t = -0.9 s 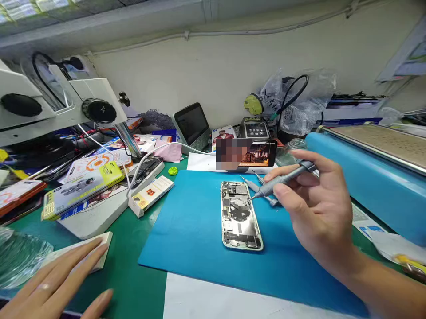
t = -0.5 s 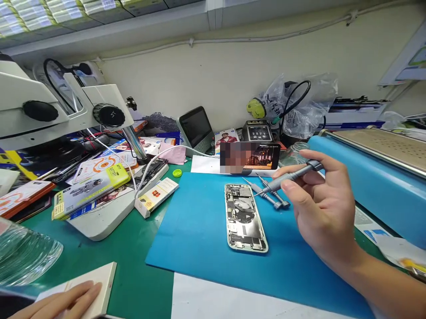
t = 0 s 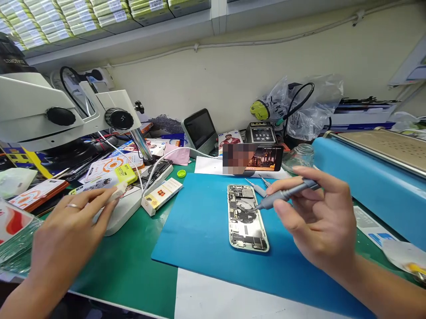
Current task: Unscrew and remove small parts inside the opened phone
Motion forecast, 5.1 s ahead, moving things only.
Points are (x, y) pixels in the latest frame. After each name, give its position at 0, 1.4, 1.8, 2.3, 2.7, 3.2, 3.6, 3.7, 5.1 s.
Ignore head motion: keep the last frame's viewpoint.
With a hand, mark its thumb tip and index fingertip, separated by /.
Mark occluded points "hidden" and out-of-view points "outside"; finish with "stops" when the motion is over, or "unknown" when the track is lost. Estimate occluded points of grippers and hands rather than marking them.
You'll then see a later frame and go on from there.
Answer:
gray precision screwdriver: (285, 194) (275, 189) (270, 191) stops
slim white cigarette box: (103, 198) (115, 202) stops
left hand: (116, 198)/(118, 188) (247, 222)/(252, 212) (246, 216)/(251, 212) (245, 214)/(248, 216) (245, 213)/(249, 215) (245, 214)/(249, 218) stops
right hand: (277, 200)/(294, 170) (272, 189)/(280, 166) (269, 191)/(276, 168) (267, 191)/(275, 168) stops

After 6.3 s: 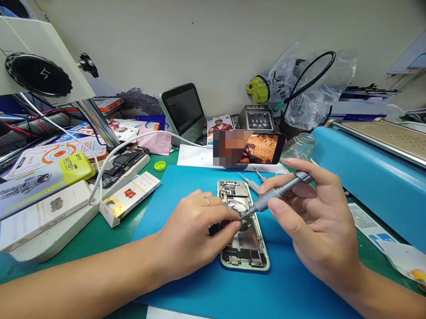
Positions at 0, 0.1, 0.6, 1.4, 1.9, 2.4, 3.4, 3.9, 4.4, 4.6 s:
gray precision screwdriver: (277, 194) (277, 194) (277, 193) (277, 192) (278, 195) (260, 205) (251, 211) (241, 219) (239, 220) (238, 221)
left hand: (238, 219)/(242, 226) (238, 220)/(242, 224) (237, 217)/(240, 223) (228, 211)/(230, 220) (221, 225)/(206, 230) (216, 238)/(203, 237) (227, 304)/(241, 284) (213, 292)/(223, 270) (224, 285)/(234, 254) (226, 285)/(235, 254)
right hand: (271, 196)/(285, 162) (271, 196)/(286, 162) (273, 193)/(288, 161) (271, 194)/(286, 158) (271, 198)/(292, 157) (260, 215)/(272, 177) (247, 226)/(258, 181) (242, 237)/(242, 195) (237, 235)/(233, 194) (237, 234)/(233, 195)

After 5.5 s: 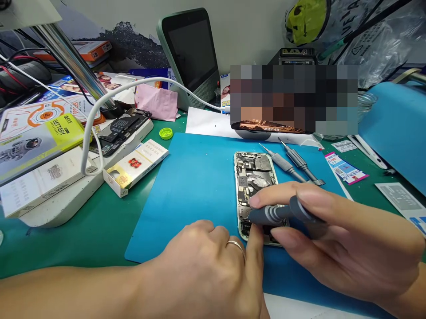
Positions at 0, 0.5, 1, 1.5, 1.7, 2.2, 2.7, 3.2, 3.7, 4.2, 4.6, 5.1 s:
gray precision screwdriver: (278, 214) (273, 220) (274, 221) (273, 223) (272, 221) (275, 219) (274, 220) (274, 220) (274, 220) (273, 222) (274, 217) (277, 218)
left hand: (247, 259)/(243, 256) (248, 260)/(241, 263) (249, 257)/(244, 258) (245, 259)/(243, 255) (245, 258)/(246, 250) (252, 266)/(259, 239) (244, 252)/(247, 242) (242, 247)/(249, 242) (241, 248)/(246, 251) (243, 251)/(247, 249) (244, 261)/(261, 246) (245, 248)/(256, 234)
right hand: (271, 225)/(299, 187) (273, 225)/(282, 200) unknown

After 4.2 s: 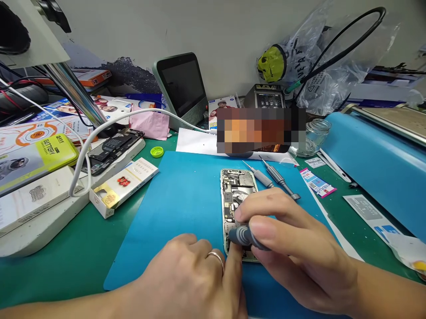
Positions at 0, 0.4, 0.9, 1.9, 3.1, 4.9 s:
gray precision screwdriver: (245, 235) (246, 230) (246, 230) (256, 224) (254, 226) (391, 214)
left hand: (227, 268)/(231, 267) (229, 282)/(244, 263) (228, 266)/(239, 250) (224, 262)/(235, 240) (226, 265)/(228, 266) (228, 231)/(246, 229)
right hand: (260, 238)/(242, 232) (257, 233)/(246, 217) (258, 238)/(246, 223) (252, 237)/(255, 201) (250, 238)/(249, 207) unknown

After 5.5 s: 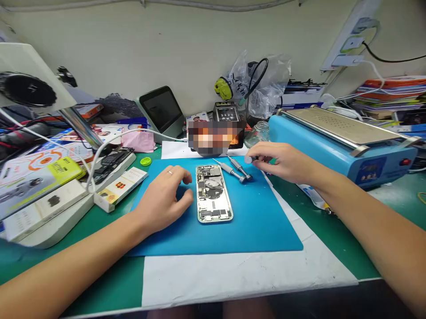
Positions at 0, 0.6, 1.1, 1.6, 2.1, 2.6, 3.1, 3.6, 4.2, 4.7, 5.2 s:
gray precision screwdriver: (258, 158) (253, 162) (230, 152) (201, 187) (204, 183) (207, 178) (211, 176) (212, 170) (208, 176) (204, 181) (204, 178)
left hand: (187, 188)/(189, 187) (200, 187)/(196, 181) (198, 199)/(189, 196) (188, 212)/(178, 212) (198, 211)/(178, 210) (187, 206)/(172, 209) (189, 206)/(178, 209) (195, 209)/(186, 201) (195, 213)/(183, 206) (200, 212)/(196, 205) (200, 213)/(198, 204)
right hand: (252, 163)/(245, 163) (253, 161)/(246, 164) (227, 161)/(223, 131) (203, 193)/(192, 181) (199, 199)/(186, 192) (204, 181)/(198, 161) (204, 177)/(199, 155) (208, 171)/(203, 151) (196, 190)/(180, 176) (202, 185)/(189, 164) (202, 183)/(190, 162)

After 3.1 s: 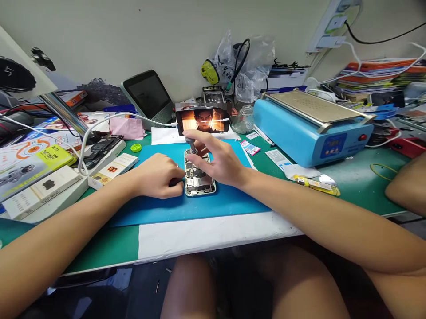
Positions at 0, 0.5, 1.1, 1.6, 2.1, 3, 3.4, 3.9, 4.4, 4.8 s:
gray precision screwdriver: (194, 153) (195, 147) (190, 152) (186, 156) (186, 153) (190, 150) (190, 151) (194, 150) (186, 159) (183, 160)
left hand: (179, 183)/(168, 186) (185, 187)/(177, 181) (185, 190)/(174, 185) (189, 189)/(186, 183) (190, 190)/(188, 183) (189, 187)/(185, 182) (193, 184)/(179, 184) (186, 179)/(174, 180) (182, 176)/(174, 181) (182, 178)/(174, 183)
right hand: (189, 154)/(183, 135) (192, 149)/(185, 130) (182, 166)/(164, 152) (187, 162)/(171, 140) (186, 159)/(172, 139) (192, 158)/(181, 135) (190, 162)/(182, 139) (195, 163)/(187, 136) (191, 171)/(179, 142) (188, 173)/(173, 145)

